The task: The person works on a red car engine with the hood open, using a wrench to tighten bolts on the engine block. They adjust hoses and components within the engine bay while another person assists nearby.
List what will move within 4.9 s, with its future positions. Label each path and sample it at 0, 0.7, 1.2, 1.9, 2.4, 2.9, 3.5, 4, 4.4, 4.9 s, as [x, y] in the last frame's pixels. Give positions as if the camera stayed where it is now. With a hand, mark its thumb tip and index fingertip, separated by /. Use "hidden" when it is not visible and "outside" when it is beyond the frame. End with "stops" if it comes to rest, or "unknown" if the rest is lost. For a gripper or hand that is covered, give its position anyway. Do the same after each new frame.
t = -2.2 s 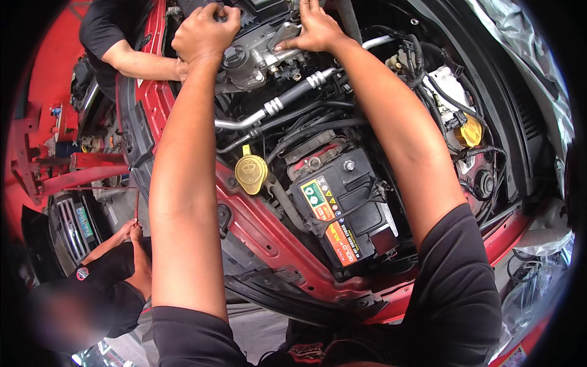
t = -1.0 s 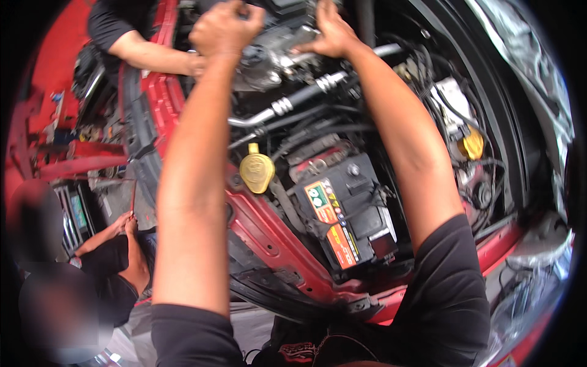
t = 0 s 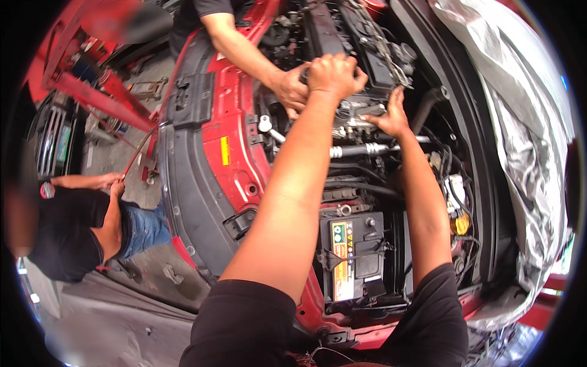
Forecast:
car engine with black valve cover: [349, 55] [348, 63] [349, 69] [353, 70] [348, 61] stops
left hand: [357, 71]/[346, 68] [347, 69]/[336, 70] [348, 70]/[336, 68] [349, 64]/[335, 62] [348, 65]/[335, 66] [348, 67]/[336, 67] [350, 70]/[338, 69] [351, 70]/[337, 67] stops

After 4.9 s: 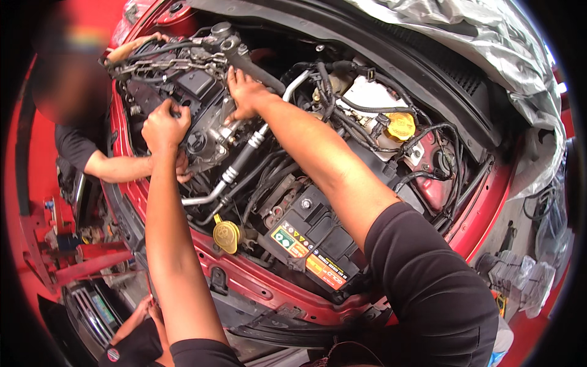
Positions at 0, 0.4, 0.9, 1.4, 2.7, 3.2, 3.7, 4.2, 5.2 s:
car engine with black valve cover: [179, 90] [193, 117] [201, 120] [185, 91] [186, 95] [181, 90] [181, 88] [182, 89] [188, 86]
left hand: [184, 105]/[174, 111] [183, 105]/[174, 111] [182, 103]/[174, 112] [187, 102]/[177, 107] [192, 99]/[184, 103] [193, 98]/[185, 104] [193, 98]/[185, 103] [196, 96]/[189, 101] [202, 92]/[196, 97]
right hand: [230, 123]/[234, 67] [232, 123]/[233, 63] [230, 122]/[235, 61] [232, 122]/[236, 64] [241, 113]/[241, 58] [242, 117]/[243, 60] [242, 115]/[242, 59] [246, 110]/[245, 55] [253, 107]/[247, 55]

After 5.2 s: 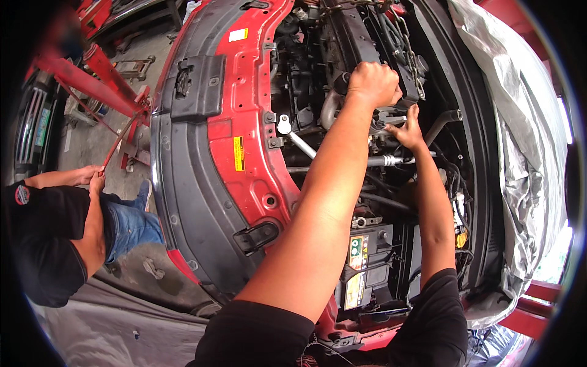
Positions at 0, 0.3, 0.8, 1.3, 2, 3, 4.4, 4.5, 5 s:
car engine with black valve cover: [371, 62] [367, 59] [372, 59] [373, 62] [376, 64] [371, 87] [374, 63] [376, 62] [368, 63]
left hand: [393, 89]/[382, 83] [392, 88]/[379, 81] [389, 88]/[375, 78] [387, 85]/[371, 78] [387, 84]/[370, 75] [382, 81]/[364, 69] [379, 83]/[364, 76] [380, 83]/[365, 76] [383, 86]/[368, 79]
right hand: [380, 126]/[413, 96] [378, 126]/[415, 96] [374, 126]/[411, 97] [370, 126]/[408, 96] [369, 124]/[408, 94] [372, 121]/[409, 93] [366, 124]/[403, 96] stops

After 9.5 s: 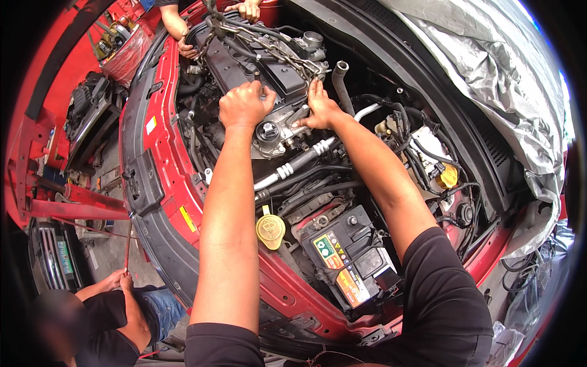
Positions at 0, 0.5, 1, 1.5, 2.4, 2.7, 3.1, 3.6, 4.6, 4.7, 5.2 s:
car engine with black valve cover: [259, 73] [259, 73] [259, 73] [260, 74] [261, 76] [261, 78] [269, 88] [258, 81] [260, 84] [267, 84] [265, 97]
left hand: [266, 88]/[255, 94] [267, 89]/[255, 94] [266, 89]/[256, 94] [266, 90]/[255, 95] [266, 91]/[257, 96] [268, 91]/[257, 96] [266, 89]/[256, 92] [261, 88]/[247, 89] [276, 91]/[268, 91] [280, 92]/[269, 91] [265, 90]/[253, 88]
right hand: [295, 129]/[317, 79] [296, 129]/[317, 79] [295, 130]/[317, 80] [295, 130]/[317, 80] [296, 131]/[318, 81] [296, 132]/[318, 81] [295, 129]/[316, 80] [286, 125]/[307, 77] [305, 116]/[321, 75] [306, 120]/[317, 79] [290, 129]/[310, 78]

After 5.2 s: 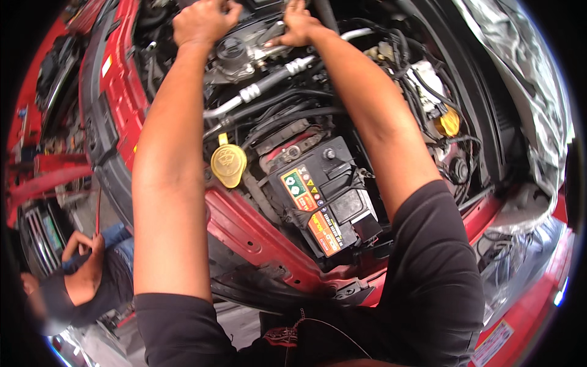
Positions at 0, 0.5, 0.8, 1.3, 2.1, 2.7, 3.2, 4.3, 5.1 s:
car engine with black valve cover: [238, 15] outside outside outside [234, 31] [226, 27] [235, 31] [241, 22] outside
left hand: [237, 5]/[223, 6] [237, 5]/[224, 10] [233, 6]/[222, 14] [235, 1]/[227, 3] outside [186, 59]/[184, 60] [214, 143]/[201, 145] [211, 141]/[197, 149] [219, 138]/[201, 149]
right hand: [267, 49]/outside [273, 50]/[300, 1] [272, 52]/[298, 2] [266, 32]/[281, 16] outside [193, 2]/[208, 2] outside/[211, 0] outside outside

